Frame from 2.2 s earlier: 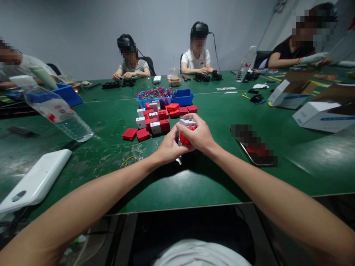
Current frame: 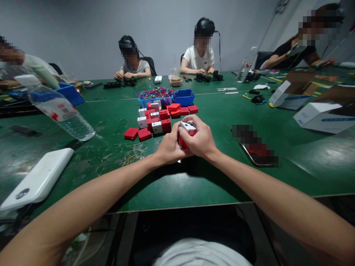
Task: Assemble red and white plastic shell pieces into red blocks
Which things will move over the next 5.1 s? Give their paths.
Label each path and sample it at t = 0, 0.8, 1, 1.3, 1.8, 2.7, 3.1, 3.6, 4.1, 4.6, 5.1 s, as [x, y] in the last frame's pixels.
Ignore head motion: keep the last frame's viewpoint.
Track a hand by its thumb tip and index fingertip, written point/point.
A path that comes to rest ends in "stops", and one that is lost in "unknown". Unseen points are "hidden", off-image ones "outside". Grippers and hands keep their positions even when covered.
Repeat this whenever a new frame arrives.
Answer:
left hand: [194, 152]/[186, 124] [197, 150]/[189, 129] [198, 150]/[189, 130] [196, 152]/[187, 125] [195, 157]/[186, 122] [196, 158]/[184, 122] [198, 157]/[186, 123] [200, 158]/[187, 123] [201, 158]/[188, 125] [200, 156]/[188, 121] [198, 159]/[185, 118]
right hand: [180, 128]/[182, 125] [183, 125]/[183, 124] [183, 124]/[184, 124] [180, 128]/[181, 124] [179, 135]/[177, 127] [179, 134]/[177, 126] [181, 133]/[178, 127] [181, 131]/[180, 128] [182, 130]/[180, 128] [182, 130]/[181, 128] [178, 137]/[177, 127]

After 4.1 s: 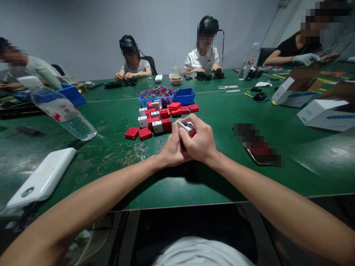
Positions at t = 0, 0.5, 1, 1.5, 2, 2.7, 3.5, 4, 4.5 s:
red and white plastic block: [187, 130] [187, 134] [184, 133] [185, 136] [184, 137] [184, 137] [184, 138] [178, 144] [177, 146]
left hand: [202, 157]/[188, 123] [201, 155]/[188, 120] [198, 158]/[185, 117] [196, 157]/[190, 122] [174, 120]/[183, 132] [174, 120]/[187, 140] [175, 119]/[184, 129] [194, 147]/[193, 135] [193, 146]/[190, 142]
right hand: [182, 129]/[180, 127] [182, 129]/[181, 126] [178, 136]/[177, 126] [181, 130]/[181, 125] [175, 128]/[173, 125] [176, 129]/[171, 125] [180, 131]/[172, 124] [180, 159]/[167, 141] [182, 159]/[168, 143]

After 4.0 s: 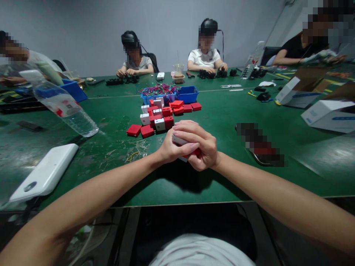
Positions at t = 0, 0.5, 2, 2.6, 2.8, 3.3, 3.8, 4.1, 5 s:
red and white plastic block: [182, 142] [181, 144] [180, 146] [183, 148] [182, 147] [180, 150] [181, 150] [181, 151] [179, 143]
left hand: [198, 145]/[197, 134] [198, 144]/[194, 140] [198, 150]/[189, 144] [183, 127]/[189, 135] [185, 130]/[183, 141] [187, 140]/[181, 148] [187, 142]/[181, 149] [187, 144]/[182, 149] [181, 135]/[182, 139]
right hand: [184, 157]/[171, 139] [187, 157]/[172, 140] [187, 160]/[173, 141] [186, 145]/[173, 136] [186, 146]/[172, 138] [186, 154]/[170, 142] [187, 156]/[171, 145] [187, 157]/[170, 147] [182, 146]/[171, 134]

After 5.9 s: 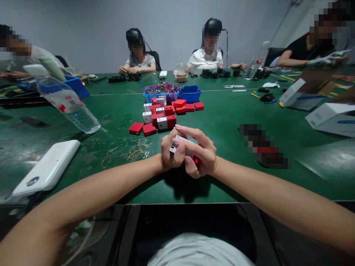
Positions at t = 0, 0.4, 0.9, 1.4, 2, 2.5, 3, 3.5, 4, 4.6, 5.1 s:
red and white plastic block: [183, 149] [184, 147] [184, 146] [184, 145] [184, 147] [185, 148] [184, 147] [185, 138] [187, 147] [189, 133] [184, 138]
left hand: [187, 145]/[183, 144] [187, 143]/[185, 143] [188, 142]/[184, 143] [187, 142]/[184, 144] [190, 146]/[185, 145] [190, 146]/[186, 145] [188, 140]/[185, 142] [182, 124]/[183, 134] [192, 140]/[189, 141] [178, 110]/[183, 125] [181, 114]/[181, 114]
right hand: [184, 159]/[172, 142] [185, 156]/[173, 140] [186, 155]/[174, 140] [186, 154]/[174, 139] [188, 157]/[175, 141] [188, 158]/[175, 143] [187, 151]/[176, 137] [188, 138]/[174, 127] [190, 158]/[179, 142] [178, 137]/[176, 116] [169, 155]/[168, 126]

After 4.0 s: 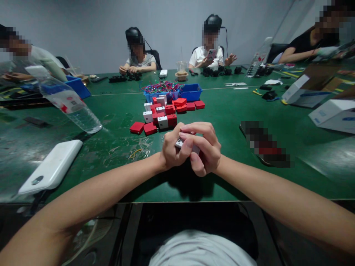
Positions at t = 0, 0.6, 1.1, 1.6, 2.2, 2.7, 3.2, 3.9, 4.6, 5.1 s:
red and white plastic block: [186, 146] [188, 132] [184, 136] [186, 136] [211, 107] [287, 97] [282, 110] [288, 110] [295, 109] [295, 109]
left hand: [192, 139]/[190, 140] [179, 108]/[184, 123] [181, 112]/[182, 113] [176, 106]/[187, 122] [183, 111]/[191, 124] [193, 116]/[196, 132] [202, 129]/[198, 137] [203, 143]/[200, 144] [203, 152]/[201, 148] [202, 151]/[200, 146]
right hand: [191, 156]/[180, 140] [178, 136]/[176, 115] [170, 153]/[169, 124] [178, 145]/[172, 120] [200, 121]/[204, 91] [260, 104]/[292, 88] [260, 107]/[278, 101] unknown

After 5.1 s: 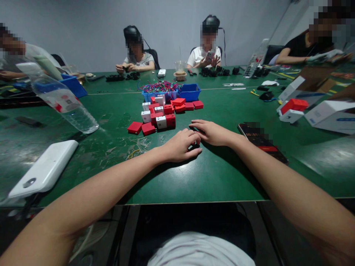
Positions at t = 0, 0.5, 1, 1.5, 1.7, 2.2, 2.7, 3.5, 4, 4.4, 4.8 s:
red plastic shell piece: [168, 109] [169, 110] [169, 110] [189, 122] [188, 122] [191, 119] [196, 120] [192, 124] stops
red plastic shell piece: [171, 121] [173, 122] [174, 122] [195, 137] [193, 133] [193, 132] [195, 136] [193, 140] stops
left hand: [201, 151]/[199, 146] [182, 125]/[180, 109] [179, 128]/[176, 116] [196, 145]/[201, 132] [195, 140]/[191, 132] [193, 138]/[192, 133] [194, 129]/[188, 134] [188, 126]/[185, 133] stops
right hand: [195, 134]/[188, 126] [194, 133]/[187, 127] [194, 133]/[187, 126] [195, 133]/[186, 129] [195, 133]/[187, 130] [195, 122]/[193, 128] [192, 127]/[191, 122] [192, 126]/[188, 124] stops

